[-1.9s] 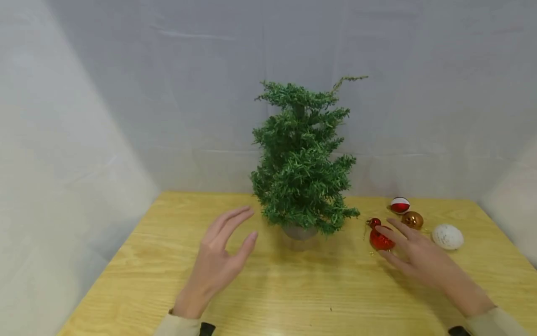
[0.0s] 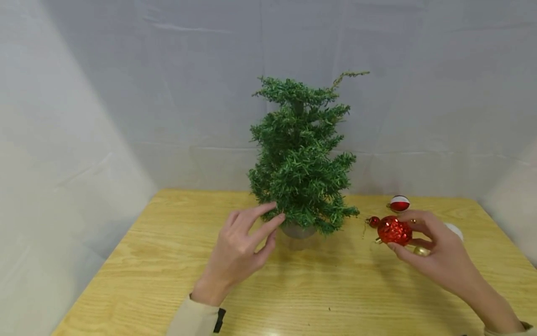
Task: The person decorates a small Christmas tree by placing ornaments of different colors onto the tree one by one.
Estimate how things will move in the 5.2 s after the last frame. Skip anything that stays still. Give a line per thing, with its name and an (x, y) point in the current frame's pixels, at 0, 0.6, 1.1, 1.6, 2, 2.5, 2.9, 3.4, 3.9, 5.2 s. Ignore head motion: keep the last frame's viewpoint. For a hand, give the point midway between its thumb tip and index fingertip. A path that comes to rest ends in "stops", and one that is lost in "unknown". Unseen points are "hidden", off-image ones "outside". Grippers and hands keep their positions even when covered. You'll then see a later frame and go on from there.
large red faceted ball ornament: (394, 231) (388, 229) (386, 229) (380, 227) (371, 223) (361, 222) (355, 223) (351, 226) (353, 232) (364, 249)
left hand: (272, 222) (282, 216) (283, 215) (282, 215) (284, 215) (307, 234) (316, 237) (315, 236) (306, 234) (312, 239)
right hand: (382, 232) (380, 230) (379, 231) (376, 227) (368, 222) (358, 222) (353, 222) (349, 226) (341, 233) (325, 242)

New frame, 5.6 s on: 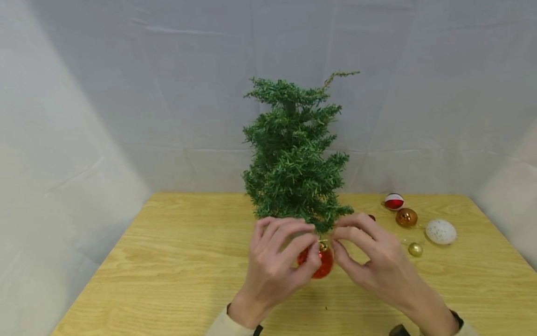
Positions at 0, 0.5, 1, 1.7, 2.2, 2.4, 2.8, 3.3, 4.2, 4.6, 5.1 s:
large red faceted ball ornament: (316, 260) (308, 250) (311, 233) (318, 218) (320, 222) (320, 226) (319, 234) stops
left hand: (308, 238) (304, 229) (300, 201) (298, 186) (300, 187) (301, 190) (302, 197) (292, 203) (267, 211) (269, 215) (272, 218)
right hand: (323, 240) (324, 231) (316, 203) (314, 185) (315, 190) (315, 195) (313, 204) (315, 205) (373, 211) (394, 218) (405, 222)

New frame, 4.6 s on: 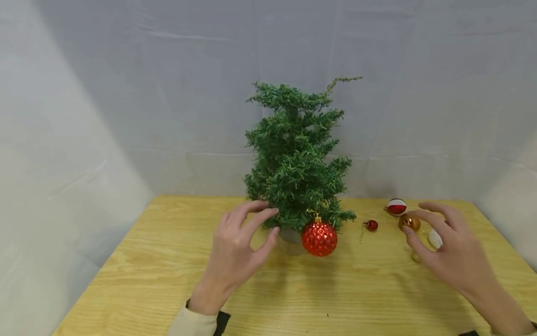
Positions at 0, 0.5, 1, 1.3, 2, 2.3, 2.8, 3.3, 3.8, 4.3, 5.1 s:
white speckled ball ornament: (437, 239) (437, 239) (437, 239) (444, 240) (444, 240) (444, 240) (446, 244) (446, 243) (446, 236) (435, 230) (425, 229)
left hand: (271, 219) (274, 222) (273, 224) (275, 225) stops
right hand: (396, 223) (408, 227) (414, 230) (417, 229) (424, 232) (424, 233) (424, 238) (425, 238) (424, 232) (418, 226) (416, 224)

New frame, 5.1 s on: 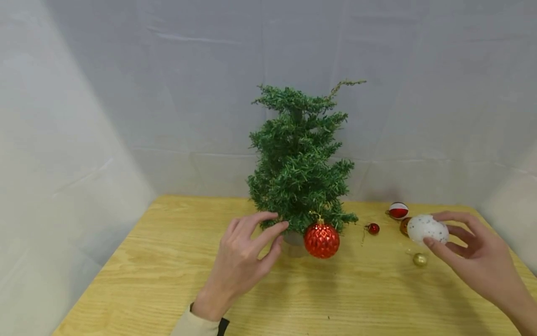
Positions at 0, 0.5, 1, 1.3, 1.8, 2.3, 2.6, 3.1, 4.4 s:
white speckled ball ornament: (428, 231) (426, 231) (423, 233) (421, 233) (415, 237) (408, 240) (403, 239) (394, 241) (360, 246)
left hand: (278, 230) (277, 230) (276, 230) (276, 231) (277, 231) (277, 231) (277, 232) (277, 230) (317, 237)
right hand: (418, 227) (420, 227) (416, 229) (414, 229) (401, 241) (393, 245) (390, 249) (385, 253) (354, 257)

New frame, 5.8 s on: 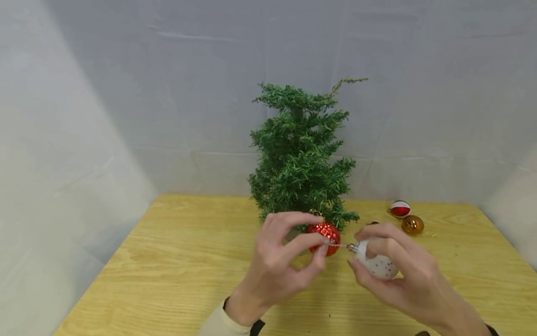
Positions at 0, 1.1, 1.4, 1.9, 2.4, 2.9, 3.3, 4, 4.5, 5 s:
white speckled ball ornament: (378, 259) (374, 263) (327, 269) (293, 241) (286, 212) (287, 207) (292, 214) stops
left hand: (316, 239) (323, 242) (309, 240) (274, 213) (265, 184) (267, 172) (273, 180) (248, 169) (264, 186) (274, 192)
right hand: (351, 258) (344, 250) (330, 248) (293, 220) (285, 188) (284, 176) (286, 183) (323, 177) (366, 174) (373, 179)

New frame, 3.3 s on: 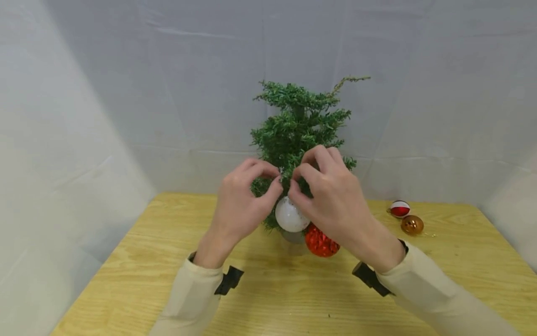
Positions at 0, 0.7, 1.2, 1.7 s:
left hand: (274, 179) (248, 168) (264, 185) (274, 191)
right hand: (287, 182) (325, 177) (368, 174) (374, 179)

